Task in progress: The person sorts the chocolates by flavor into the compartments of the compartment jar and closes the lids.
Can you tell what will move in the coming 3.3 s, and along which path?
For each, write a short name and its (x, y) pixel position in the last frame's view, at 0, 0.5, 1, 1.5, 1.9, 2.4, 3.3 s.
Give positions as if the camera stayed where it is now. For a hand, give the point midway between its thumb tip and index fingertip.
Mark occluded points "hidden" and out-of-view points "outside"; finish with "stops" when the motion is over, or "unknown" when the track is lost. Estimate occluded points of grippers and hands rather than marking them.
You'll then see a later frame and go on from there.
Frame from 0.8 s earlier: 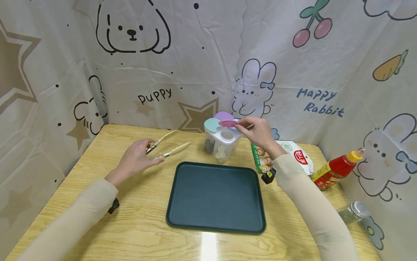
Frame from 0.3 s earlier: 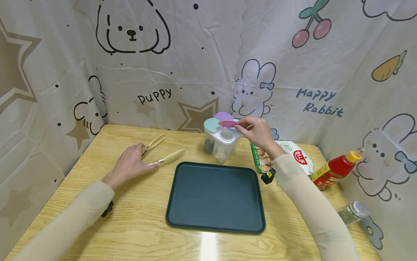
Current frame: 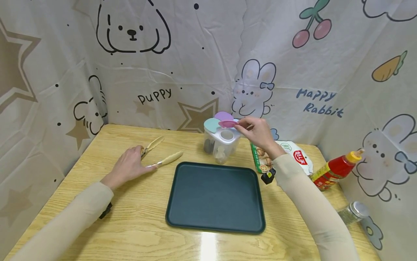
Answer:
left hand: (151, 161) (151, 161) (162, 142) (198, 129) (216, 125) (224, 128) unknown

